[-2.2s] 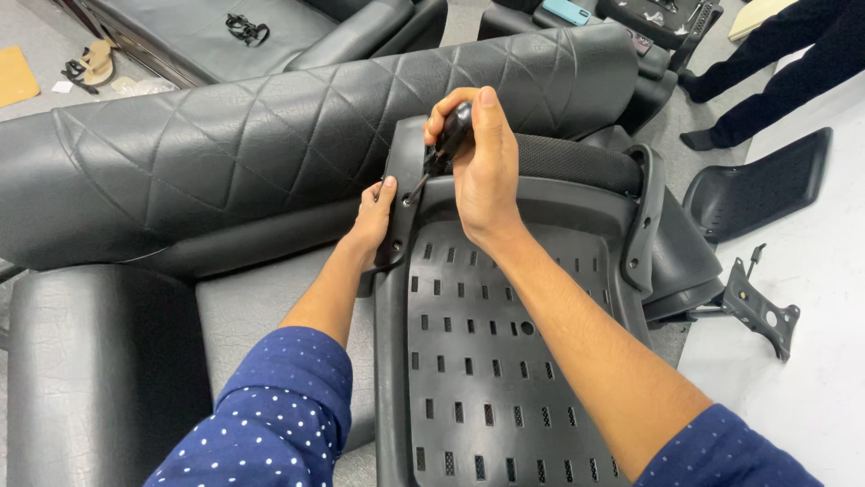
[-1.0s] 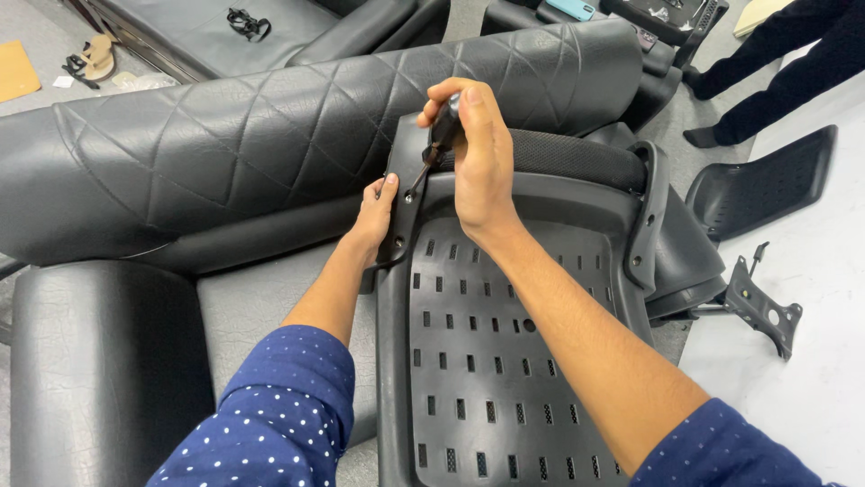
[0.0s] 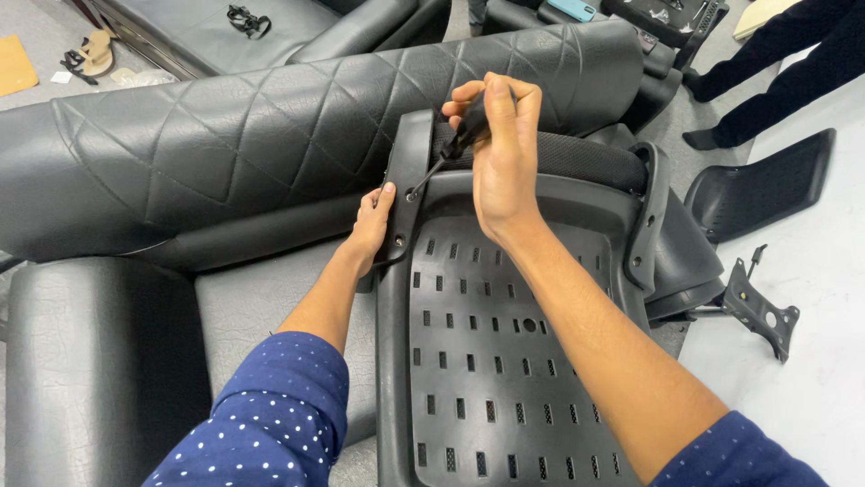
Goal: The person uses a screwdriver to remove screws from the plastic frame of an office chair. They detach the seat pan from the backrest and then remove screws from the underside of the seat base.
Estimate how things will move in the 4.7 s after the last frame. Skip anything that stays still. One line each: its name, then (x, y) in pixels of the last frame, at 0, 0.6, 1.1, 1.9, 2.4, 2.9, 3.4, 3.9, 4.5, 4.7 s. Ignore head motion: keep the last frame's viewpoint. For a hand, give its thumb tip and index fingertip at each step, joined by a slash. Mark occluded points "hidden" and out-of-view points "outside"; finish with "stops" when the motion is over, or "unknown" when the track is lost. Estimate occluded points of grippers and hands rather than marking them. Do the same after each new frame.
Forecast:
black-handled screwdriver: (456, 146) (443, 209) (443, 215) (440, 211) (443, 212) (429, 206) (436, 210) (453, 196) (430, 207) (442, 203)
left hand: (390, 185)/(382, 192) (390, 210)/(377, 198) (397, 225)/(367, 224) (395, 228)/(365, 226) (395, 228)/(365, 227) (393, 227)/(364, 226) (393, 228)/(364, 226) (388, 223)/(391, 255) (386, 228)/(380, 274) (386, 227)/(376, 276)
right hand: (500, 86)/(483, 88) (481, 152)/(465, 188) (471, 164)/(461, 193) (460, 165)/(451, 184) (452, 173)/(453, 185) (450, 162)/(430, 173) (442, 174)/(441, 187) (483, 142)/(468, 159) (438, 165)/(443, 173) (465, 162)/(449, 169)

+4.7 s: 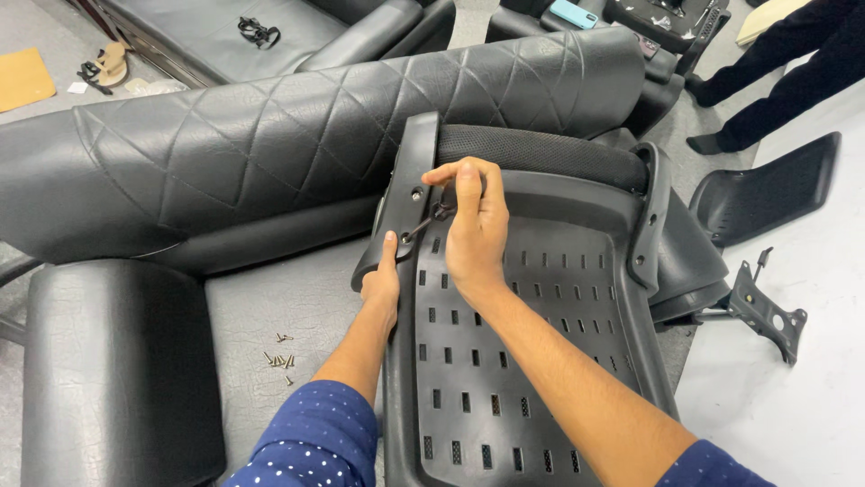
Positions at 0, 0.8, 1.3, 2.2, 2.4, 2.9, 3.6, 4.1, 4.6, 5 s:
black-handled screwdriver: (443, 210) (438, 205) (451, 200) (431, 215) (437, 209) (423, 211) (434, 212) (425, 209) (434, 219) (433, 207)
right hand: (464, 170)/(449, 177) (458, 164)/(451, 171) (502, 153)/(469, 162) (435, 177)/(442, 182) (460, 166)/(443, 175) (428, 172)/(435, 174) (438, 171)/(445, 171) (435, 178)/(424, 175) (427, 201)/(442, 192) (461, 158)/(444, 168)

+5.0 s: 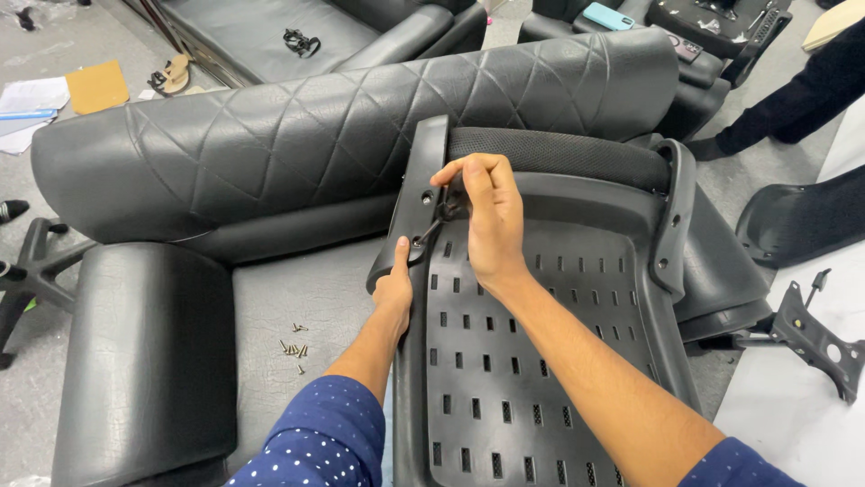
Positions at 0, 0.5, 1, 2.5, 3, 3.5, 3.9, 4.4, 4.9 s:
right hand: (476, 165)/(461, 176) (445, 193)/(453, 205) (463, 176)/(449, 167) (453, 181)/(458, 184) (472, 162)/(464, 167) (484, 167)/(461, 160) (477, 166)/(441, 178) (476, 164)/(453, 175) (467, 162)/(466, 165)

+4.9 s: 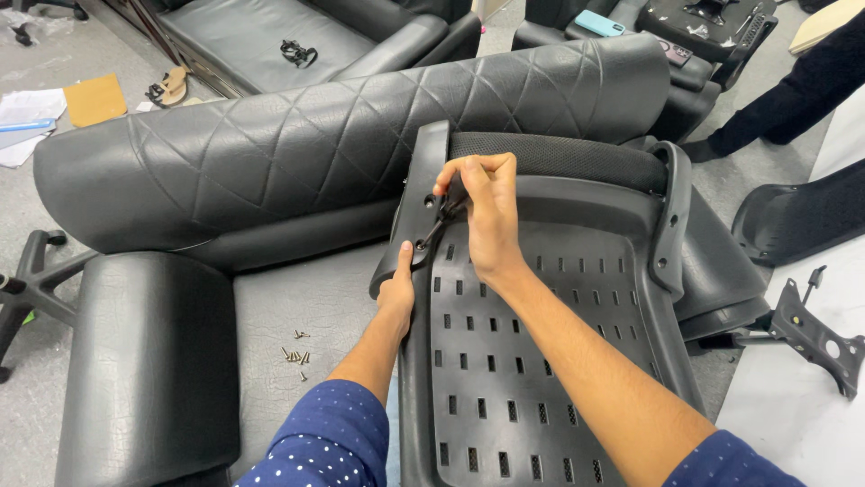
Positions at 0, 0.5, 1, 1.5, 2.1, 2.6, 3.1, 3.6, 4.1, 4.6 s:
right hand: (472, 162)/(471, 166) (440, 177)/(460, 176) (469, 157)/(466, 156) (466, 169)/(437, 164) (475, 166)/(449, 153) (460, 167)/(438, 156) (458, 163)/(438, 158) (453, 159)/(444, 158) (452, 169)/(461, 165) (457, 174)/(461, 167)

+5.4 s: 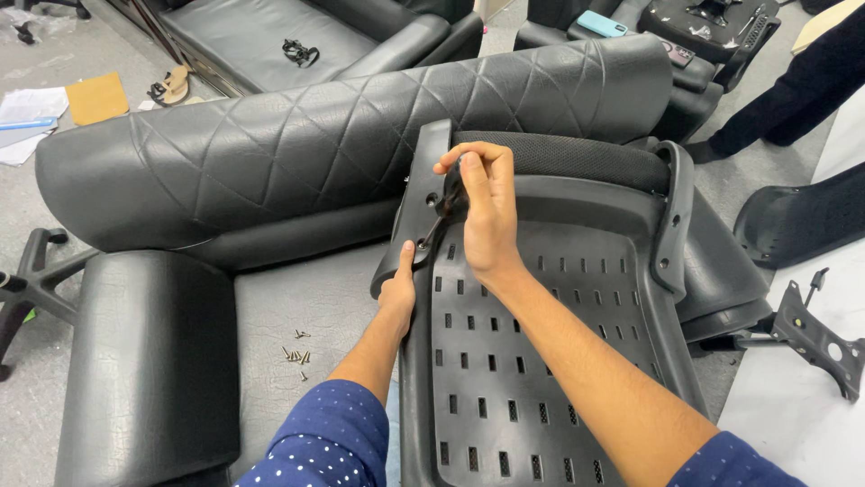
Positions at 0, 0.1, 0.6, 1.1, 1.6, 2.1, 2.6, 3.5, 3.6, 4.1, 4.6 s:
right hand: (471, 159)/(461, 156) (480, 157)/(452, 161) (465, 157)/(449, 156) (463, 159)/(464, 160) (475, 155)/(476, 158) (447, 161)/(461, 161) (460, 158)/(465, 153) (460, 171)/(465, 162) (471, 166)/(468, 160) (492, 159)/(483, 145) (487, 166)/(458, 146)

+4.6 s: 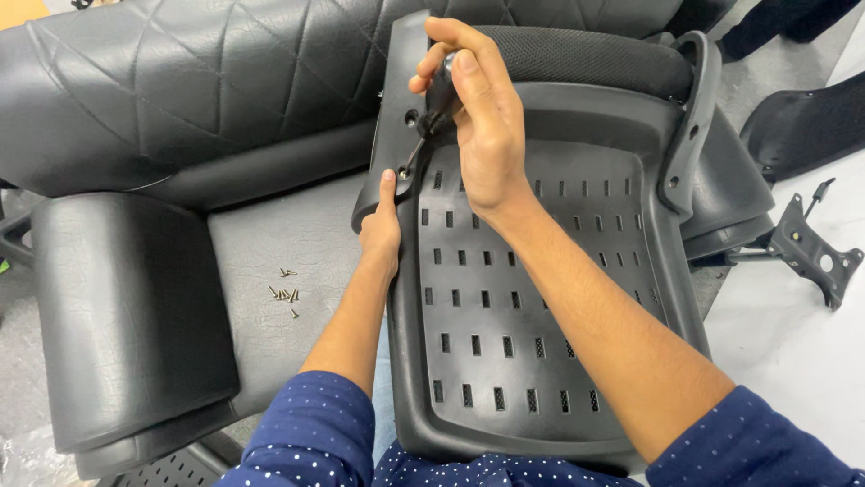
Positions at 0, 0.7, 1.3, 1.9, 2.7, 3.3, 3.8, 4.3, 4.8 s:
black-handled screwdriver: (431, 116) (419, 128) (414, 130) (426, 130) (431, 125) (426, 121) (418, 129) (426, 124) (431, 117)
right hand: (468, 65)/(429, 40) (452, 80)/(426, 90) (445, 86)/(401, 89) (465, 75)/(422, 83) (445, 73)/(457, 65) (462, 69)/(443, 51) (421, 89)/(435, 69) (473, 65)/(450, 57) (485, 54)/(440, 52)

